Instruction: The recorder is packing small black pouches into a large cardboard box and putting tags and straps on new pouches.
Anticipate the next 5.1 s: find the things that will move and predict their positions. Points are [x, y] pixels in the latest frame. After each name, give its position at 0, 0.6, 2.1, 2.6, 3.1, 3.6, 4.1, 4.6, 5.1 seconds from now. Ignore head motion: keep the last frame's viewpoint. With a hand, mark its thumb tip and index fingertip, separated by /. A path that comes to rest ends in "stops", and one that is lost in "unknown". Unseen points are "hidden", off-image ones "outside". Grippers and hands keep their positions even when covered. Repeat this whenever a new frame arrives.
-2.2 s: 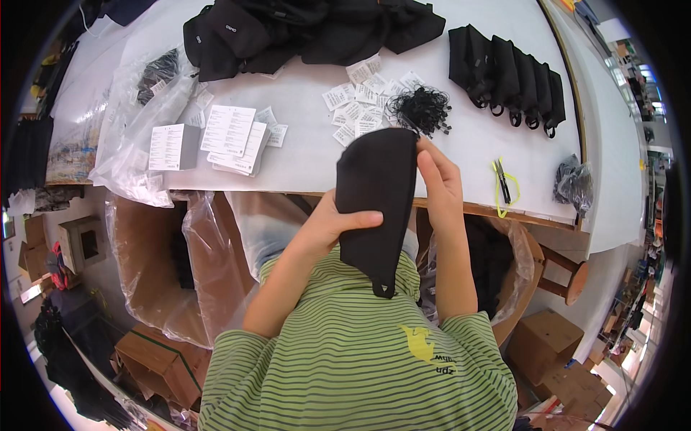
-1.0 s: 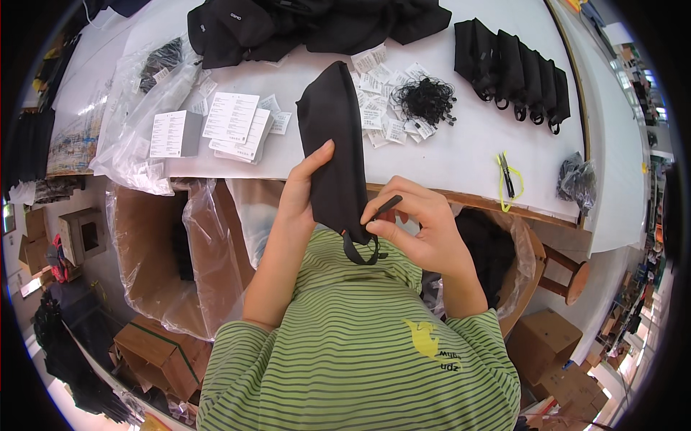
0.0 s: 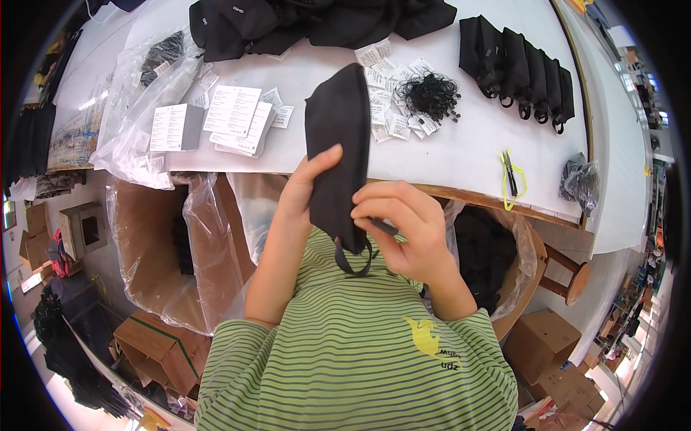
black zippered pouch: [339, 158] [358, 180] [383, 159] [410, 170] [416, 192] [622, 138] [568, 110] stops
bunch of stacked black pouches: [517, 69] [517, 69] [517, 69] [517, 69] [517, 69] [517, 69] [517, 69] [526, 77] [530, 78]
left hand: [328, 143]/[347, 149] [353, 174]/[367, 155] [352, 158]/[384, 153] [366, 177]/[364, 147] [381, 195]/[390, 180] [382, 149]/[387, 147] [484, 61]/[479, 52] [499, 76]/[503, 55] [506, 65]/[468, 32]
right hand: [361, 219]/[364, 212] [397, 150]/[403, 142] [410, 204]/[423, 183] [450, 193]/[457, 171] [452, 197]/[439, 179] [607, 136]/[609, 139] [564, 126]/[566, 124] [563, 112]/[561, 107] [566, 117]/[563, 110]

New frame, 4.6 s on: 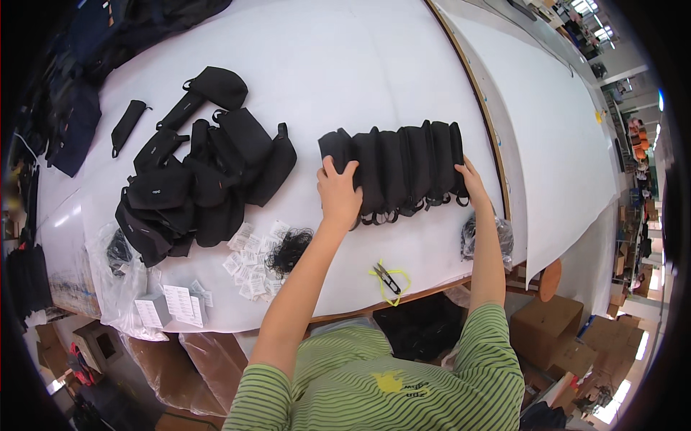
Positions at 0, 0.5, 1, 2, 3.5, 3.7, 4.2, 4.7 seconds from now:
black zippered pouch: [458, 156] [459, 163] [457, 163] [450, 186] hidden hidden hidden hidden
bunch of stacked black pouches: [391, 170] [396, 169] [396, 169] [398, 179] [165, 324] [176, 313] stops
left hand: [358, 189]/[357, 165] [362, 175]/[320, 153] [373, 174]/[342, 144] [379, 185]/[355, 152] [174, 339]/[177, 337] [177, 323]/[184, 322] [185, 323]/[189, 334] [184, 343]/[181, 346]
right hand: [457, 166]/[458, 155] [462, 171]/[460, 158] [452, 165]/[455, 159] [429, 184]/[427, 183] [170, 319]/[171, 311] [175, 303]/[173, 295] [180, 299]/[173, 287] [175, 303]/[166, 294]

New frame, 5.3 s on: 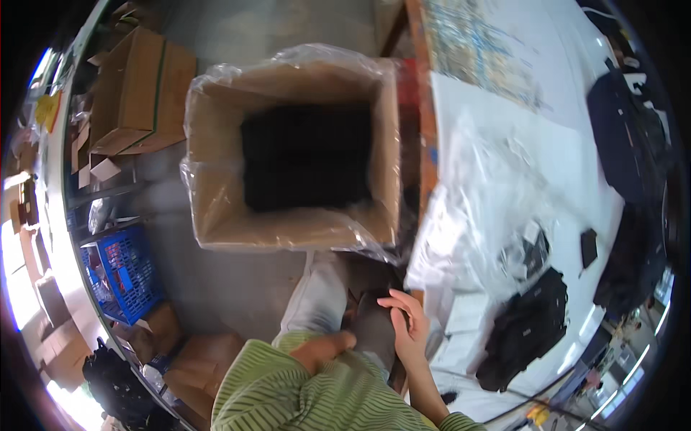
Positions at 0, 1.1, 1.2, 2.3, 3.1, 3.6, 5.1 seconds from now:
gray and white hang tag cards: hidden hidden hidden [457, 314] [457, 314] [456, 315] [422, 394]
black string tag fastener: hidden hidden hidden hidden [465, 389] [450, 413] [421, 393]
right hand: [396, 311]/[395, 292] [422, 406]/[432, 408] [421, 407]/[431, 409] [470, 386]/[467, 387] [467, 391]/[466, 391] [451, 417]/[451, 413] [417, 395]/[419, 398]

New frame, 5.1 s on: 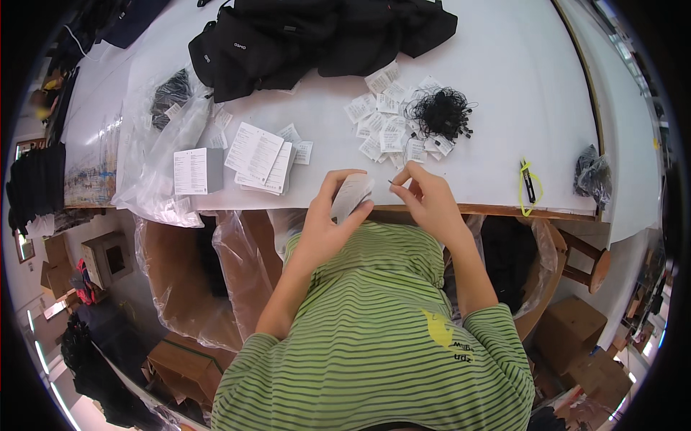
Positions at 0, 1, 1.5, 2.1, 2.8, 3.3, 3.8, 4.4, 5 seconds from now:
black zippered pouch: [246, 45] [246, 45] [246, 45] [246, 45] [227, 54] [351, 137] [347, 138] [346, 155] [346, 155]
gray and white hang tag cards: [351, 197] [353, 216] [359, 233] [360, 200] [378, 227] [401, 250] [389, 230] [375, 221] [370, 213]
black string tag fastener: [393, 184] [379, 204] [374, 218] [369, 191] [389, 218] [415, 246] [399, 225] [372, 205] [376, 211]
left hand: [371, 206]/[361, 176] [365, 218]/[372, 200] [365, 212]/[369, 213] [357, 168]/[356, 168] [226, 48]/[220, 39] [362, 139]/[371, 119] [367, 204]/[375, 194] [356, 222]/[350, 215] [352, 213]/[353, 210]
right hand: [397, 193]/[405, 188] [381, 209]/[384, 199] [378, 223]/[382, 215] [378, 206]/[380, 207] [390, 227]/[391, 231] [417, 257]/[417, 257] [401, 234]/[403, 234] [365, 225]/[366, 218] [390, 217]/[391, 209]

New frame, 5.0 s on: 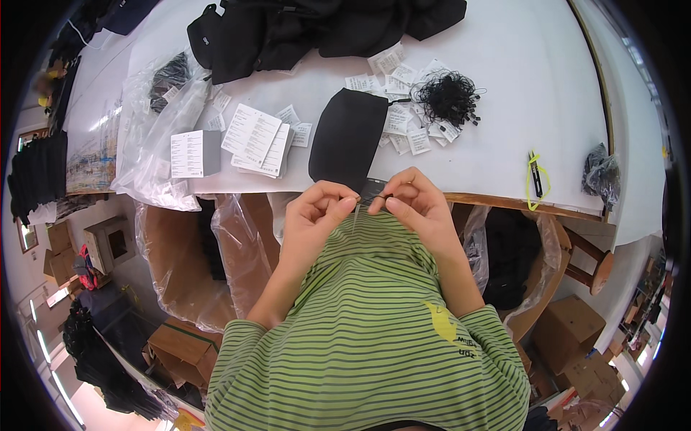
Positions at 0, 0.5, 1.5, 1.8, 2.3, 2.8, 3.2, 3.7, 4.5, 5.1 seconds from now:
black zippered pouch: [348, 138] [346, 139] [355, 136] [371, 142] [364, 144] [368, 141] [370, 143] [365, 143] [361, 146] [378, 154]
gray and white hang tag cards: [368, 197] [369, 199] [384, 199] [431, 228] [442, 163] [439, 164] [432, 171] [468, 176] [495, 171] [517, 159]
black string tag fastener: [375, 196] [371, 198] [395, 201] [430, 208] [465, 177] [457, 177] [458, 168] [458, 157] [467, 146] [474, 163]
left hand: [349, 197]/[351, 194] [360, 205]/[358, 199] [369, 186]/[380, 179] [364, 141]/[394, 140] [349, 162]/[356, 148] [353, 157]/[358, 146] [367, 172]/[385, 133] [371, 162]/[375, 150] [357, 174]/[349, 160] [368, 177]/[365, 168]
right hand: [388, 202]/[390, 194] [380, 198]/[377, 202] [395, 203]/[398, 205] [446, 209]/[446, 212] [495, 174]/[484, 188] [478, 184]/[471, 175] [421, 184]/[437, 151] [477, 175]/[497, 154] [495, 167]/[487, 154] [523, 161]/[513, 154]

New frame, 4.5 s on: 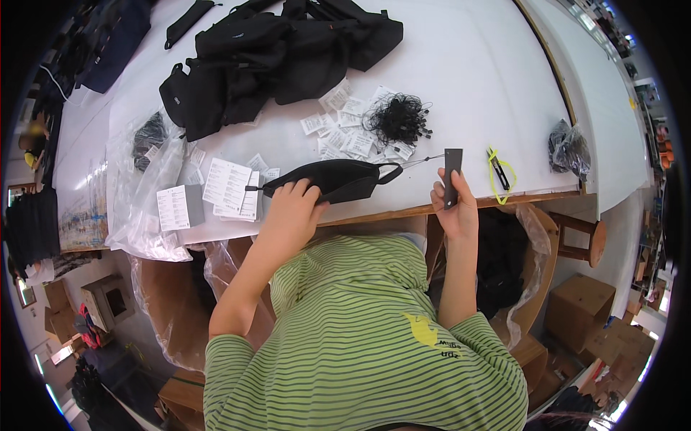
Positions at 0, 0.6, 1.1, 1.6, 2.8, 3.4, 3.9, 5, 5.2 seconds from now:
black zippered pouch: [324, 181] [339, 185] [345, 189] [345, 188] [341, 182] [339, 184] [344, 183] [341, 174] [357, 189]
gray and white hang tag cards: [452, 177] [476, 160] [459, 155] [453, 145] hidden hidden hidden hidden hidden
black string tag fastener: [422, 161] [435, 175] [426, 183] hidden hidden hidden hidden hidden hidden
small white desiccant packet: hidden hidden hidden hidden [311, 124] [313, 125] [339, 184] hidden hidden
left hand: [325, 207]/[316, 195] [334, 208]/[330, 200] [341, 216]/[338, 209] [343, 215]/[340, 208] [333, 207]/[340, 191] [316, 128]/[314, 115] [333, 187]/[331, 174] [348, 191]/[338, 167] [369, 206]/[361, 184]
right hand: [452, 173]/[442, 163] [481, 160]/[470, 157] [461, 150]/[448, 155] [456, 142]/[443, 153] [358, 200]/[358, 183] [369, 196]/[370, 184] [369, 196]/[371, 190] [409, 144]/[391, 146] [381, 141]/[375, 117]

